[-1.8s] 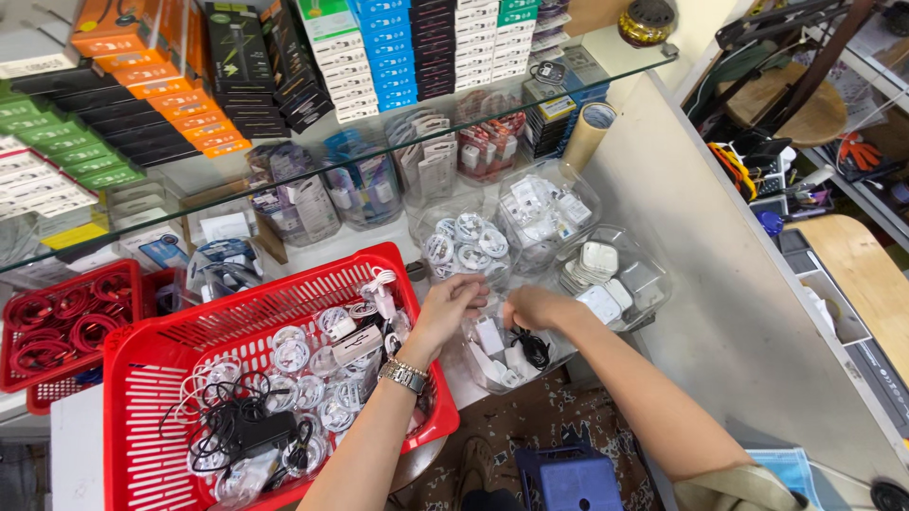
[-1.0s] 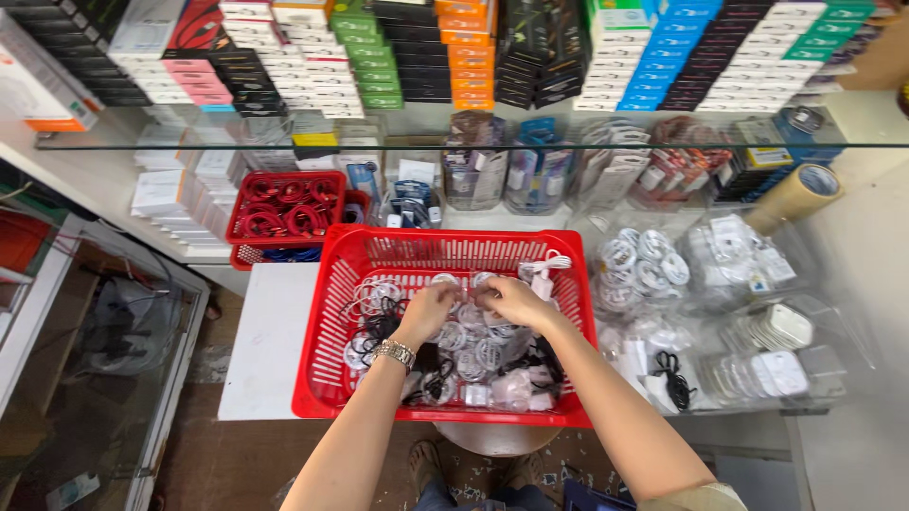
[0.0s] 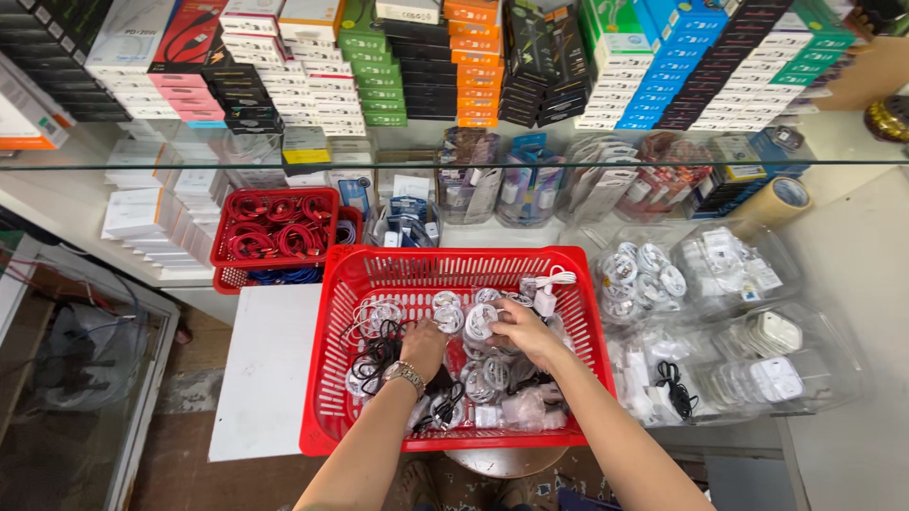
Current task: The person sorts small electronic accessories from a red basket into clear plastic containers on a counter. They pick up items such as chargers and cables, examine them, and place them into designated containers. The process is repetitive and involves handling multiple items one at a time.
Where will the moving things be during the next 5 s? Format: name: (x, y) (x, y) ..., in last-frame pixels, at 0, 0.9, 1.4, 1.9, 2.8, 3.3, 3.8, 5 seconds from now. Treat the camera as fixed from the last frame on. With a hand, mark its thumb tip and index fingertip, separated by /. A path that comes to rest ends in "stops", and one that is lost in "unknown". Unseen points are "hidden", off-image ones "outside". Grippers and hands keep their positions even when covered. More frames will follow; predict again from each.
coiled white cable: (480, 321) (561, 286) (677, 272) (648, 263) (653, 289) stops
coiled white cable: hidden (545, 278) (655, 257) (623, 271) stops
small white rectangular box: (521, 329) (521, 329) (521, 329) (521, 329) (506, 328) (508, 320) (490, 294) (419, 294)
left hand: (436, 342)/(442, 336) (545, 288)/(544, 280) (650, 269)/(644, 250) (655, 307)/(639, 307) (471, 279)/(477, 279) (472, 308)/(468, 294) (485, 298)/(492, 283) (441, 303)/(432, 290)
right hand: (492, 325)/(485, 308) (569, 293)/(564, 277) (677, 278)/(680, 259) (667, 288)/(660, 280) (514, 325)/(506, 313) (500, 322)/(503, 299) (516, 273)/(507, 274) (516, 356)/(521, 328)

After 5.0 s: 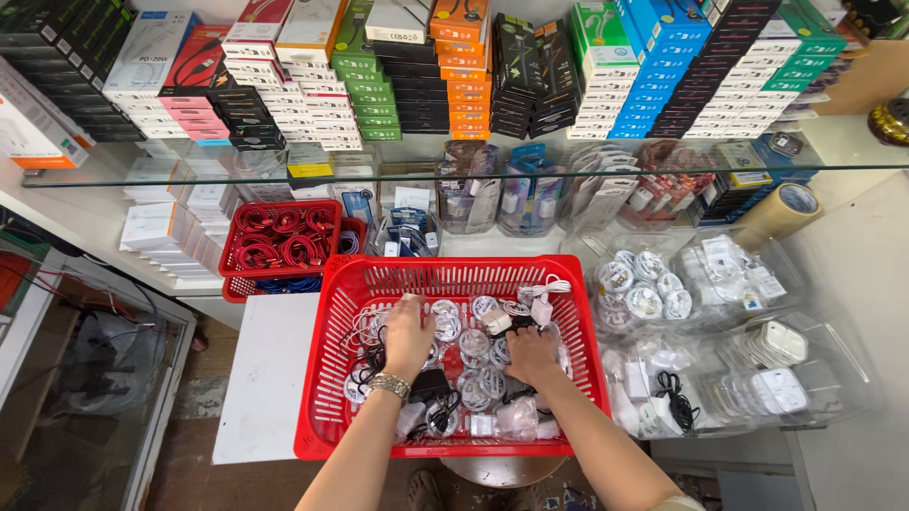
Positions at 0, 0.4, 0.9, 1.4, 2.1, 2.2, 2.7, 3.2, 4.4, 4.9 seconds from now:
coiled white cable: hidden (503, 354) (502, 306) (538, 284) (635, 264) (653, 266) (660, 270) hidden hidden hidden
coiled white cable: hidden hidden (486, 316) (510, 299) (621, 267) (627, 270) (629, 265) hidden hidden hidden
left hand: (432, 314)/(423, 301) (481, 342)/(476, 338) (487, 304)/(476, 309) (505, 293)/(514, 271) (628, 265)/(620, 252) (624, 276)/(623, 261) (645, 304)/(645, 272) (532, 271)/(537, 261) (488, 289)/(494, 278) (487, 284)/(495, 276)
right hand: (508, 368)/(514, 340) (519, 332)/(515, 333) (501, 322)/(508, 315) (543, 292)/(534, 268) (648, 265)/(651, 258) (658, 260)/(667, 252) (651, 283)/(644, 267) (576, 271)/(567, 262) (505, 317)/(498, 314) (514, 314)/(499, 303)

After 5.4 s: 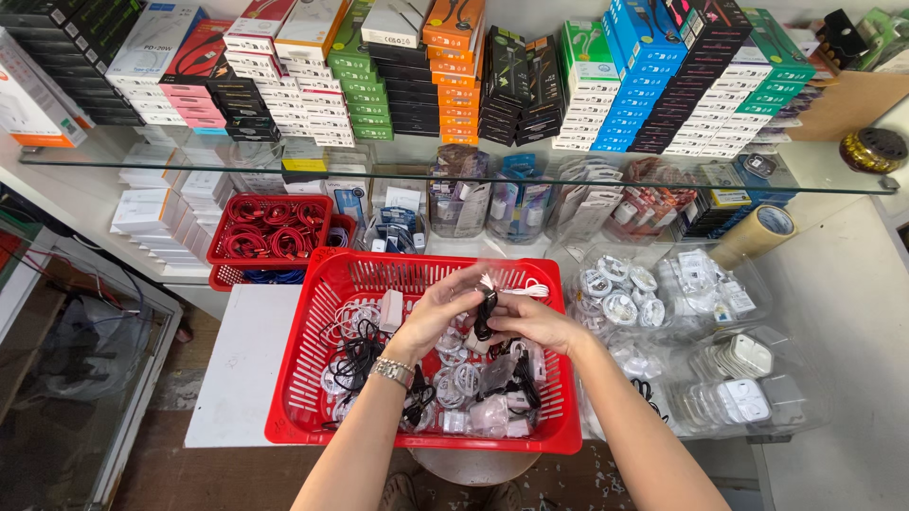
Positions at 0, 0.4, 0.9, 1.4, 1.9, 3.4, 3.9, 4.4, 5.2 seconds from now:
bundled black cable: (484, 312) (535, 289) (551, 324) (559, 329) (552, 319) (527, 308) (592, 317) (682, 361) (633, 406)
bundled black cable: hidden hidden (515, 346) (521, 356) (510, 319) (515, 299) (582, 311) (681, 351) (629, 397)
left hand: (475, 296)/(482, 270) (426, 316)/(422, 309) (525, 364)/(505, 353) (530, 359)/(503, 356) (494, 312)/(497, 309) (514, 317)/(517, 280) (588, 328)/(576, 298) (653, 344)/(660, 338) (636, 347)/(641, 340)
right hand: (491, 320)/(474, 305) (532, 293)/(524, 284) (547, 316)/(541, 319) (554, 319)/(545, 320) (541, 331)/(534, 308) (514, 335)/(533, 292) (571, 342)/(600, 306) (682, 367)/(671, 344) (640, 392)/(639, 393)

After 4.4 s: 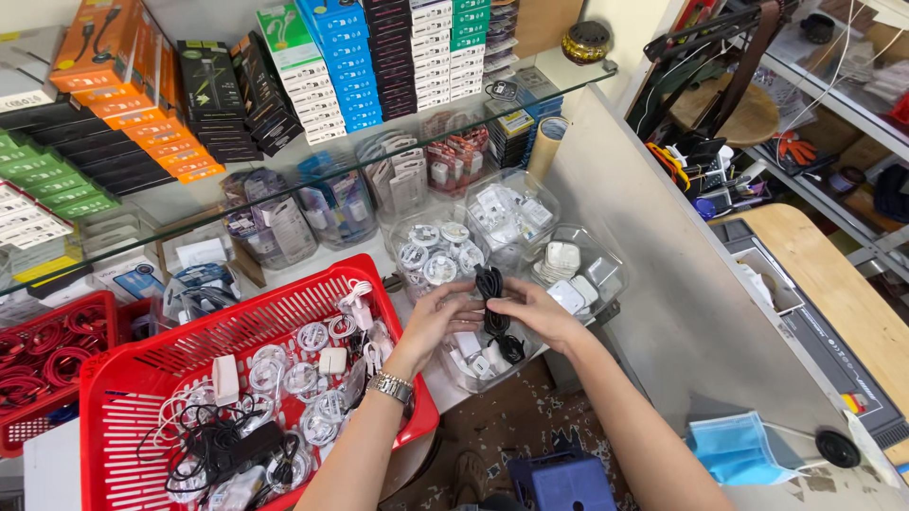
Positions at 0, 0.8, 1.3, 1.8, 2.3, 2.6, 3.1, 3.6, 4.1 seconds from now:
bundled black cable: (493, 298) (505, 346) (498, 342) stops
bundled black cable: (486, 291) (497, 341) (489, 340) stops
black cable in clear bag: hidden hidden hidden (336, 380) (287, 351) (271, 346) (252, 336) stops
left hand: (465, 295)/(474, 285) (463, 302)/(469, 292) (330, 328)/(339, 322) (321, 386)/(319, 368) (259, 363)/(265, 346) (250, 359)/(254, 342) (233, 350)/(240, 338) (245, 351)/(243, 337) (246, 359)/(248, 328)
right hand: (493, 304)/(488, 285) (506, 331)/(507, 331) (364, 323)/(367, 314) (323, 352)/(322, 356) (302, 348)/(303, 343) (287, 339)/(284, 325) (271, 345)/(259, 294) (279, 339)/(266, 303) (286, 334)/(272, 300)

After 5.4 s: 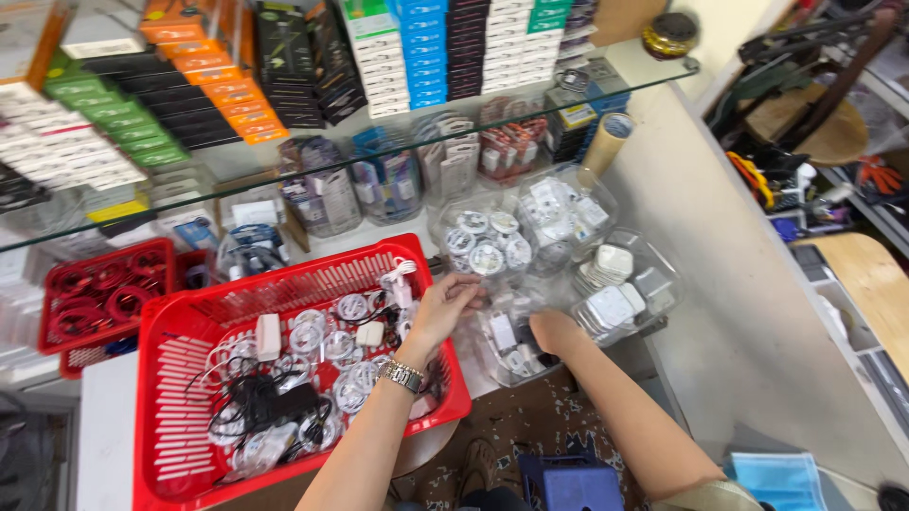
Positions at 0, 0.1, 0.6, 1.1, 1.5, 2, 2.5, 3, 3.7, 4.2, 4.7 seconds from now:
short black cable: hidden hidden hidden (370, 310) (324, 291) (318, 283) (317, 287) (440, 309) (542, 320) (536, 333) (528, 325)
left hand: (473, 287)/(480, 280) (454, 289)/(461, 282) (346, 312)/(352, 307) (318, 327)/(329, 319) (298, 308)/(287, 294) (303, 304)/(323, 298) (304, 298)/(320, 293) (431, 276)/(443, 270) (530, 312)/(529, 306) (519, 293)/(526, 285) (347, 313)/(357, 310)
right hand: (541, 329)/(538, 329) (548, 333)/(546, 328) (398, 325)/(389, 319) (389, 331)/(385, 326) (354, 310)/(347, 312) (342, 301)/(332, 304) (342, 313)/(329, 308) (452, 323)/(461, 316) (555, 325)/(556, 316) (529, 319)/(534, 309) (383, 362)/(378, 352)

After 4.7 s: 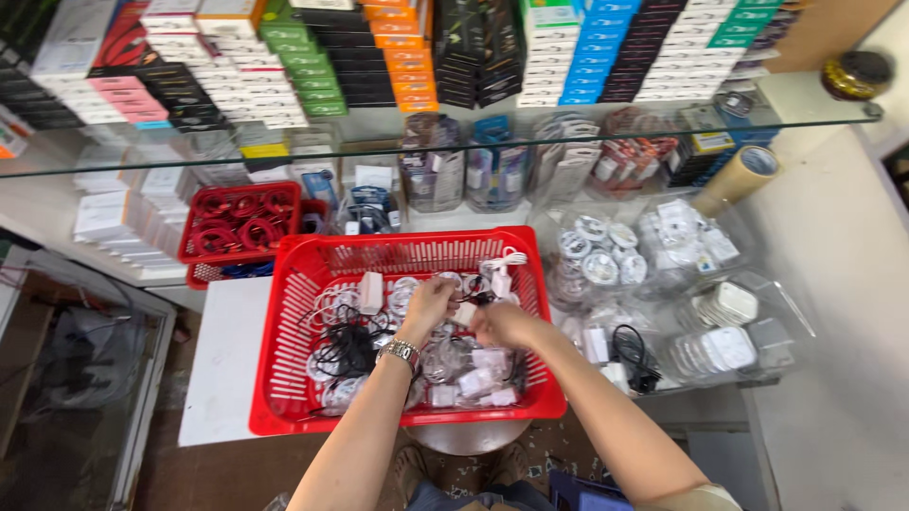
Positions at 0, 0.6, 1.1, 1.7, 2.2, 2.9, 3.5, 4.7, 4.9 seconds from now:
white charger in clear wrap: (489, 358) (459, 305) (465, 277) (518, 261) (627, 256) (594, 342) stops
white charger in clear wrap: (476, 382) (476, 382) (476, 382) (476, 382) hidden hidden (476, 382) (525, 277) (603, 277)
left hand: (451, 286)/(459, 285) (452, 311)/(460, 297) (458, 288)/(460, 266) (506, 274)/(506, 245) (609, 275)/(604, 259) (548, 271)/(555, 266) (443, 284)/(453, 280) (508, 271)/(513, 250) (571, 287)/(574, 269)
right hand: (478, 342)/(473, 330) (478, 283)/(472, 285) (481, 273)/(480, 257) (543, 292)/(538, 292) (627, 280)/(634, 257) (591, 288)/(594, 293) (485, 387)/(476, 370) (523, 286)/(527, 270) (609, 278)/(604, 270)

